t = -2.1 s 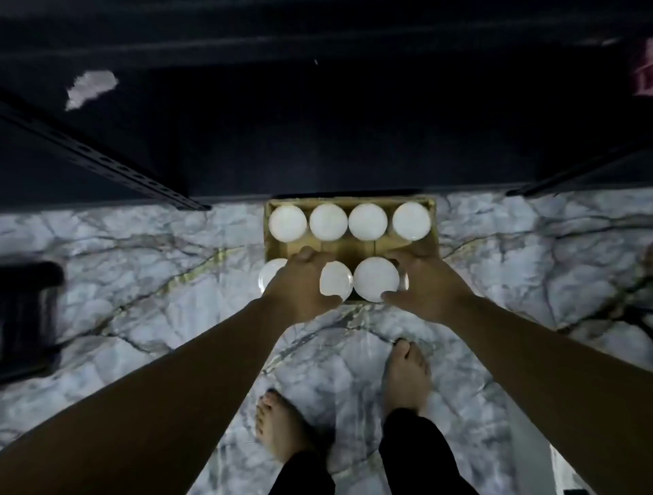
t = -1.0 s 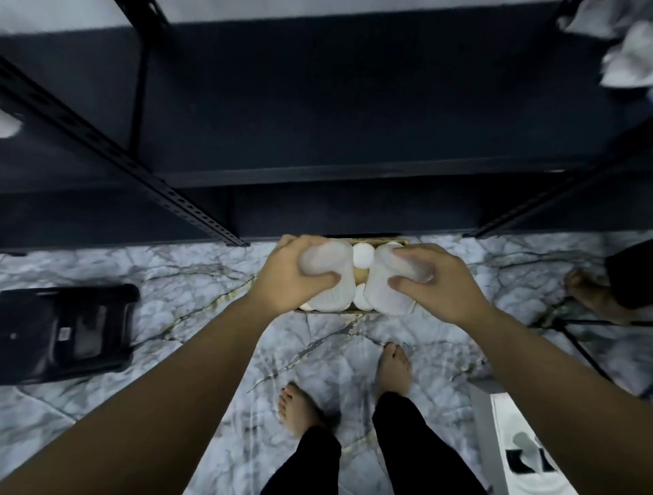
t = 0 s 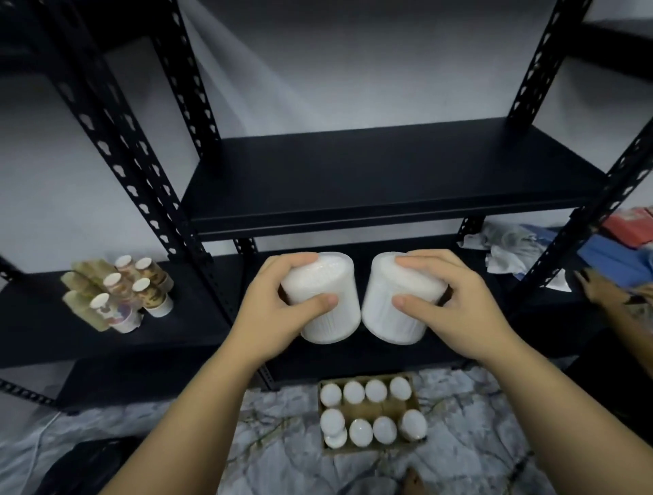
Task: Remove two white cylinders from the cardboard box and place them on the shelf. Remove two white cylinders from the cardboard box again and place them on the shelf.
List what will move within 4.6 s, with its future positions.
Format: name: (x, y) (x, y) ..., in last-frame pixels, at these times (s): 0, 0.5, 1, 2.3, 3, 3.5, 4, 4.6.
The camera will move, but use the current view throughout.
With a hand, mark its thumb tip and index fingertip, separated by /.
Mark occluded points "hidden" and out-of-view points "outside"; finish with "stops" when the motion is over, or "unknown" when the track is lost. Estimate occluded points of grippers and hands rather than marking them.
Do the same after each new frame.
white cylindrical container: (324, 297) (291, 214) (268, 182) (250, 155) (246, 132) stops
white cylindrical container: (400, 298) (352, 203) (312, 170) (286, 151) (277, 130) stops
left hand: (330, 298)/(318, 257) (303, 204)/(286, 171) (281, 169)/(262, 147) (246, 152)/(247, 141) (242, 127)/(244, 120) (249, 141)/(239, 120) (293, 188)/(283, 168) (311, 303)/(303, 273)
right hand: (395, 302)/(396, 265) (346, 201)/(344, 167) (306, 164)/(306, 138) (288, 142)/(287, 133) (279, 121)/(278, 116) (301, 125)/(294, 115) (324, 177)/(320, 165) (361, 290)/(356, 265)

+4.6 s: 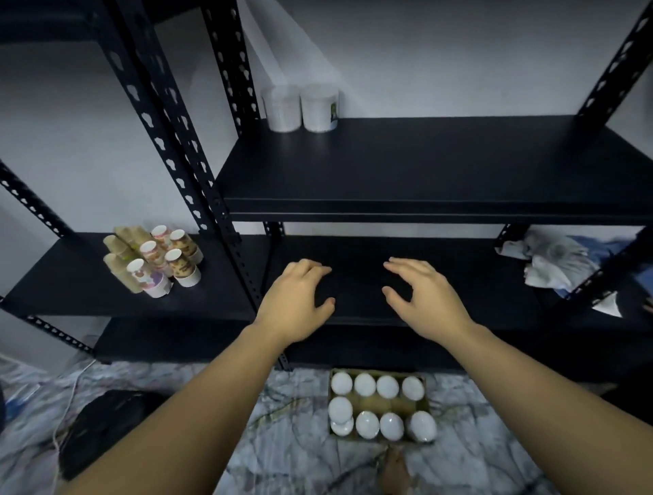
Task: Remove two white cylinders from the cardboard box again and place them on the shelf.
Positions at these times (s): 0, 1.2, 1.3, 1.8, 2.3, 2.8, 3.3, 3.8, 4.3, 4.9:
white cylindrical container: (340, 410) (345, 408) (346, 412) (347, 413) (360, 402) (321, 362) (300, 238) (306, 162) (304, 159) (295, 155)
white cylindrical container: (422, 426) (416, 418) (416, 422) (414, 424) (411, 402) (382, 354) (366, 227) (359, 149) (360, 150) (342, 151)
left hand: (334, 296)/(328, 263) (353, 419)/(349, 399) (353, 423)/(350, 399) (354, 426)/(352, 398) (367, 410)/(365, 381) (331, 366)/(330, 325) (309, 236)/(304, 200) (317, 160)/(310, 134) (306, 172)/(301, 130) (290, 168)/(290, 141)
right hand: (387, 288)/(385, 261) (413, 426)/(416, 413) (412, 432)/(418, 416) (411, 435)/(414, 407) (410, 401)/(410, 373) (384, 354)/(383, 319) (364, 234)/(362, 200) (347, 156)/(345, 130) (359, 168)/(350, 130) (351, 164)/(344, 143)

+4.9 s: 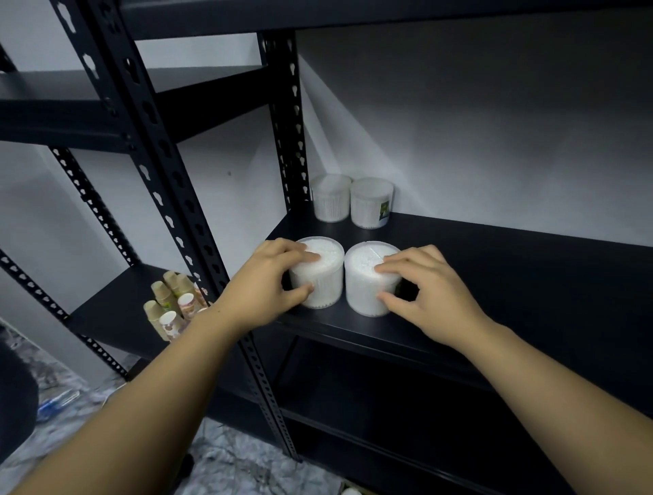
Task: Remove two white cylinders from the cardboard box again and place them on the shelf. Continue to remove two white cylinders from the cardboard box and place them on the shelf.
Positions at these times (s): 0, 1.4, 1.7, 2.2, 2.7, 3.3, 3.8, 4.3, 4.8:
white cylindrical container: (318, 272) (321, 220) stops
white cylindrical container: (372, 279) (361, 227) stops
left hand: (309, 286)/(316, 255) (316, 230)/(316, 202) (329, 259)/(325, 226) (406, 431)/(396, 368) outside/(396, 452) outside outside outside outside
right hand: (382, 296)/(378, 269) (354, 235)/(364, 209) (369, 265)/(380, 236) (477, 443)/(489, 389) outside/(501, 494) outside outside outside outside

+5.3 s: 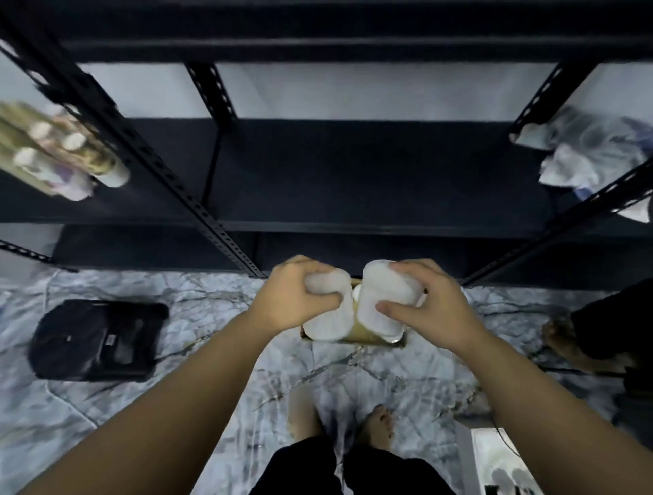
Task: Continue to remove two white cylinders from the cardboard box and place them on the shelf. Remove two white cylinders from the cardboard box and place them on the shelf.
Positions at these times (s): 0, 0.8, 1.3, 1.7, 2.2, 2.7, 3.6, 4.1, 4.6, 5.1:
white cylindrical container: (329, 304) (221, 125) outside outside outside outside outside stops
white cylindrical container: (388, 298) (346, 124) outside outside outside outside outside stops
left hand: (339, 300)/(342, 279) (216, 85)/(223, 38) outside outside outside outside (217, 49)/outside (373, 260)/(351, 217) (382, 303)/(372, 277) (385, 313)/(382, 295)
right hand: (379, 307)/(388, 270) (329, 134)/(338, 54) outside outside outside outside (323, 36)/outside (445, 252)/(452, 210) (439, 310)/(442, 288) (411, 333)/(417, 320)

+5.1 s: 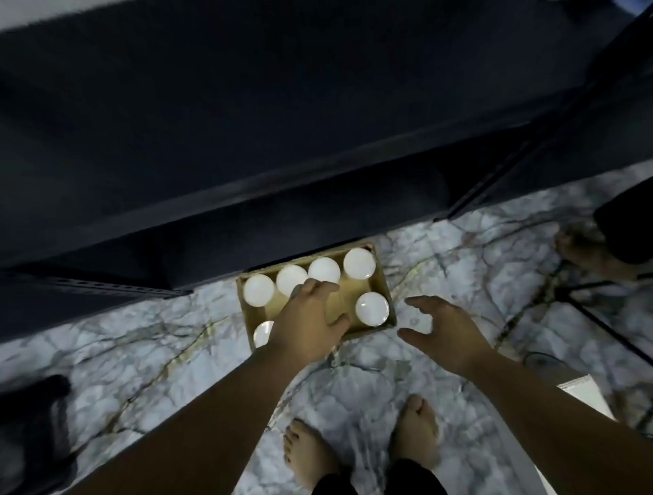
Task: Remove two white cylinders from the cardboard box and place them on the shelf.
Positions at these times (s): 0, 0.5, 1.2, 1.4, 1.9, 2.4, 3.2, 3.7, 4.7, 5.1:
white cylindrical container: (359, 263) (359, 263) (358, 266) (353, 269) (347, 331) hidden hidden hidden hidden hidden
white cylindrical container: (371, 308) (371, 308) (370, 304) (376, 305) (434, 364) hidden hidden hidden hidden hidden
left hand: (347, 312)/(336, 282) (359, 287)/(348, 261) (366, 282)/(348, 253) (359, 287)/(341, 253) (365, 376)/(333, 282) unknown
right hand: (398, 333)/(401, 303) (369, 322)/(372, 294) (368, 324)/(374, 293) (373, 327)/(379, 290) (441, 399)/(440, 348) unknown

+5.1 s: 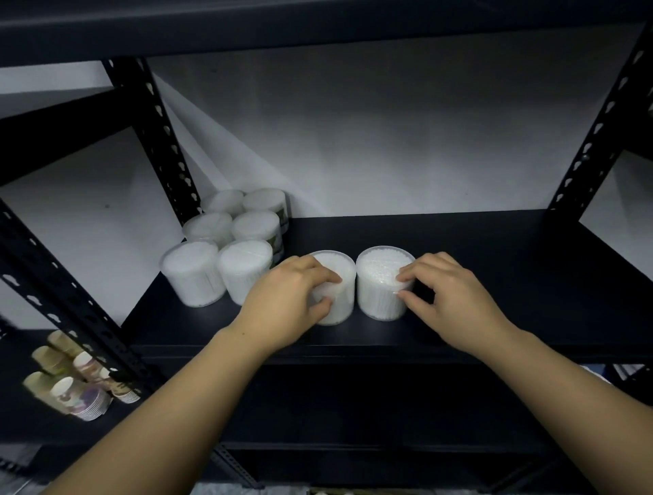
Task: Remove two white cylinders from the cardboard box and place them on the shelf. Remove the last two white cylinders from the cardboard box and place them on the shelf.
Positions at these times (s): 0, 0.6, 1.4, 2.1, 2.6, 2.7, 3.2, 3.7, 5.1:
white cylindrical container: (330, 287) (315, 229) (311, 212) (307, 213) (307, 213) (307, 213) (307, 213) hidden hidden
white cylindrical container: (385, 283) (356, 227) (347, 211) (348, 213) (348, 213) (348, 213) (348, 213) hidden hidden
left hand: (329, 297)/(337, 277) (314, 229)/(317, 215) (311, 212)/(311, 201) (307, 245)/(299, 216) (340, 386)/(331, 338) (344, 421)/(334, 371) outside/(325, 474) outside outside
right hand: (403, 295)/(401, 282) (368, 229)/(365, 220) (354, 212)/(353, 203) (335, 253)/(352, 231) (391, 379)/(398, 336) (404, 419)/(407, 370) outside/(407, 482) outside outside

